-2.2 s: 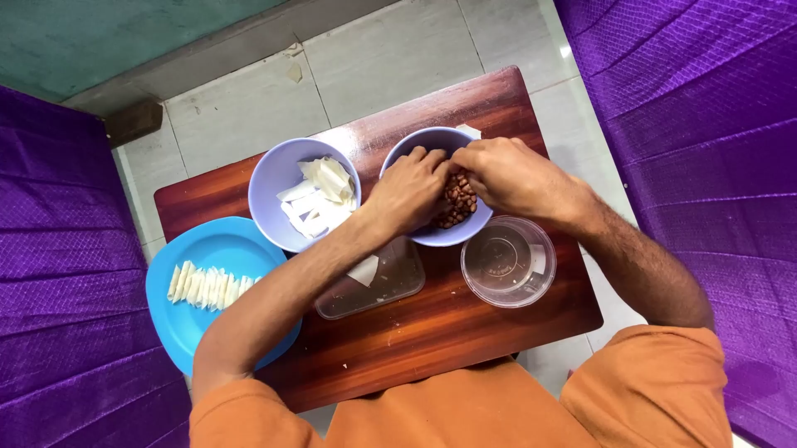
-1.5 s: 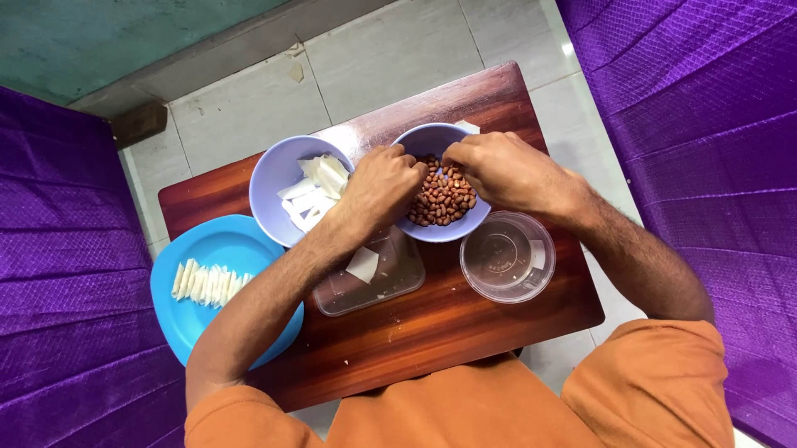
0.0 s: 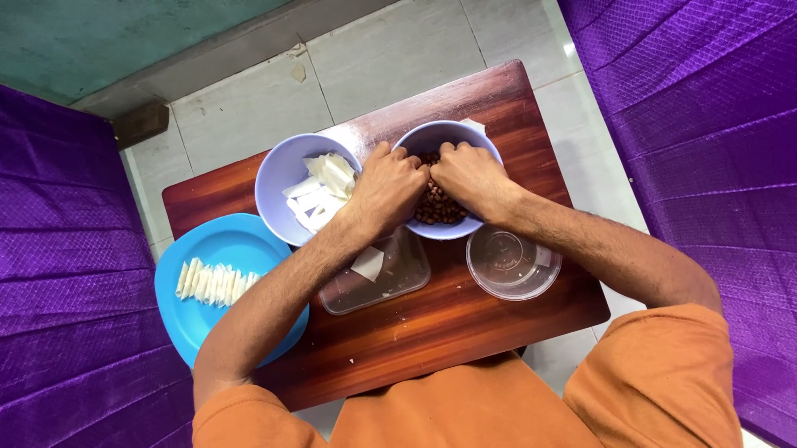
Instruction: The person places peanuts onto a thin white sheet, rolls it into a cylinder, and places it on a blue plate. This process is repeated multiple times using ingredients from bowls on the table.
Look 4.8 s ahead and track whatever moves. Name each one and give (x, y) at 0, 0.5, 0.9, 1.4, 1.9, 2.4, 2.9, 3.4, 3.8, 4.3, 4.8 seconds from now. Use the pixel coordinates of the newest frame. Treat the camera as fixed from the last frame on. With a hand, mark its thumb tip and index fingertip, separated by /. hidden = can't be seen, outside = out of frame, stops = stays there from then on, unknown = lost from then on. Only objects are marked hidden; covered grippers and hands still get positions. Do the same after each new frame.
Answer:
left hand: (416, 179)/(418, 177) (421, 174)/(418, 176) (421, 175)/(419, 176) (417, 206)/(411, 193) (364, 287)/(363, 284) (375, 292)/(370, 285) stops
right hand: (453, 166)/(457, 169) (453, 165)/(459, 169) (447, 166)/(453, 166) (442, 182)/(441, 170) (412, 293)/(391, 286) (385, 294)/(372, 294) (382, 286)/(374, 282) (381, 292)/(373, 287) stops

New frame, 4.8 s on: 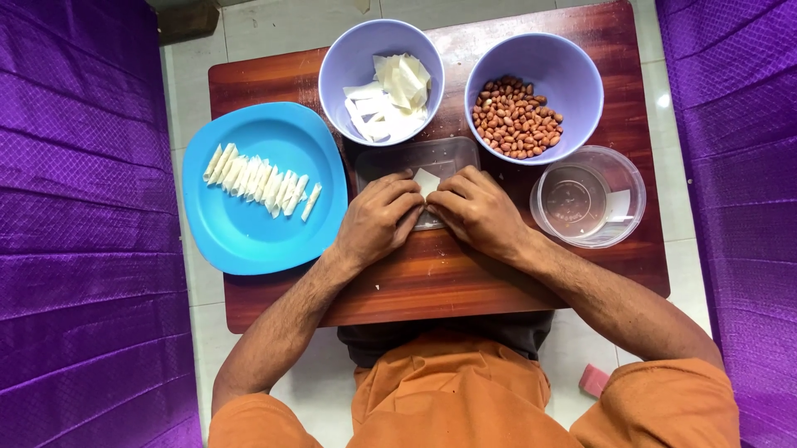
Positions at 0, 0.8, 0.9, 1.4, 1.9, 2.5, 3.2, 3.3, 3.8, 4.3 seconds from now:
left hand: (420, 204)/(422, 199) (422, 205)/(421, 202) (421, 205)/(421, 202) (420, 206)/(422, 202) (420, 203)/(421, 201) (417, 202)/(419, 201) (415, 205)/(424, 186) (414, 203)/(423, 185) (411, 199)/(422, 179) (414, 205)/(425, 185)

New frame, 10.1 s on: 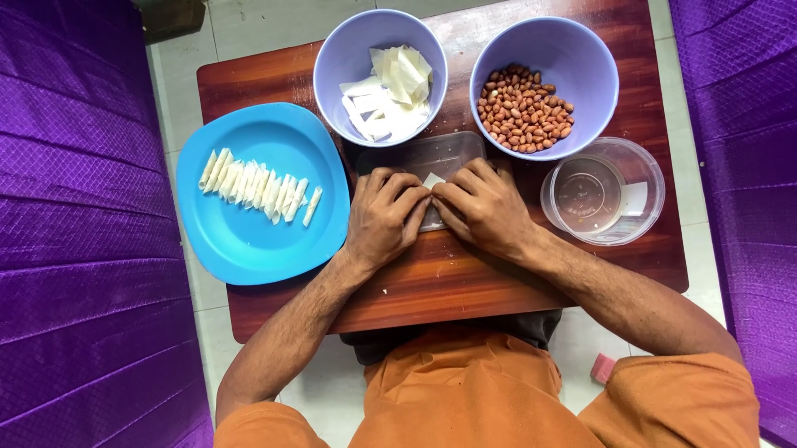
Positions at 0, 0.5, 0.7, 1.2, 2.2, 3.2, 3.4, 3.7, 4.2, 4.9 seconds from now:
thin white wrapper sheet: (432, 182) (430, 183) (428, 185) (431, 186) (427, 188) (436, 192) (442, 198) (429, 204) (423, 206) (420, 208)
left hand: (426, 194)/(426, 194) (427, 195)/(426, 192) (427, 195)/(425, 195) (428, 196)/(427, 195) (424, 192)/(422, 191) (431, 198)/(436, 192) (436, 208)/(442, 200) (428, 207)/(427, 190) (432, 212)/(418, 187) (428, 210)/(413, 190)
right hand: (439, 196)/(438, 191) (440, 192)/(438, 188) (437, 197)/(434, 187) (439, 190)/(439, 188) (436, 193)/(433, 186) (439, 197)/(441, 195) (443, 204)/(441, 206) (443, 203)/(437, 201) (441, 206)/(435, 199) (435, 212)/(433, 205)

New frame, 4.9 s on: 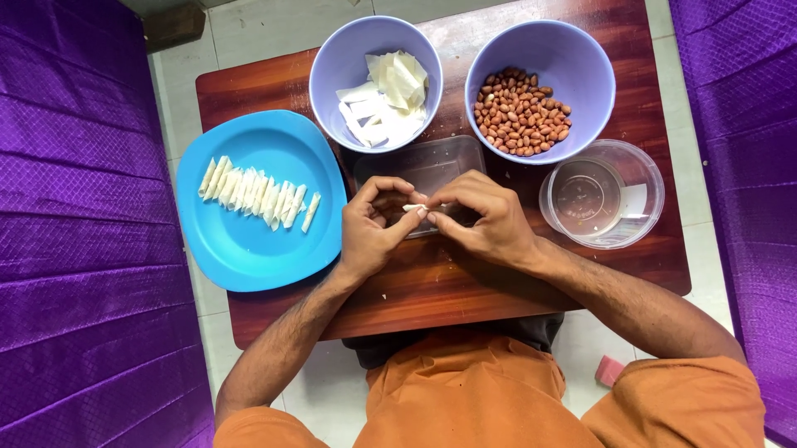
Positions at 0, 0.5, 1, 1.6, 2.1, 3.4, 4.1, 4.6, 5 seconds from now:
thin white wrapper sheet: (416, 208) (419, 202) (420, 203) (422, 201) (416, 196) (431, 205) stops
right hand: (430, 212)/(428, 205) (433, 209)/(427, 198) (436, 199)/(432, 198) (436, 205)/(432, 197) (435, 208)/(427, 193) (558, 234)/(590, 177) (474, 240)/(468, 236) (458, 228)/(454, 223) (458, 222)/(453, 213)

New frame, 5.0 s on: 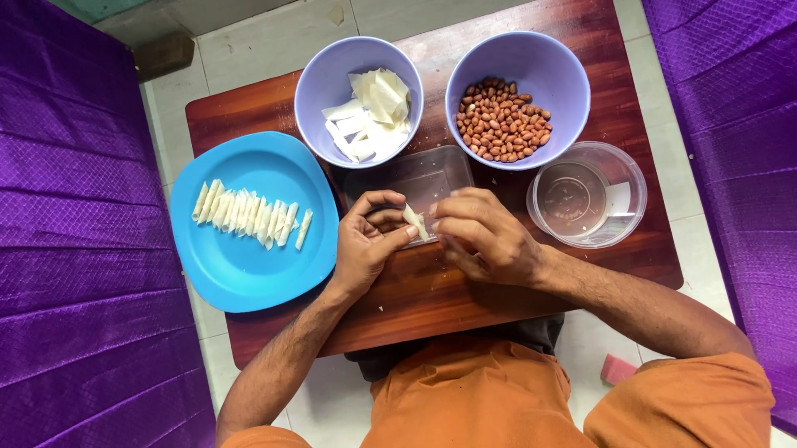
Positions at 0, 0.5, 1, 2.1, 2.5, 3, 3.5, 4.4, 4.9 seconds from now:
left hand: (417, 230)/(401, 200) (423, 236)/(405, 204) (422, 236)/(405, 206) (433, 242)/(414, 206) (436, 242)/(418, 207) (433, 241)/(413, 207) (435, 243)/(415, 208) (433, 240)/(415, 207) (432, 241)/(425, 221)

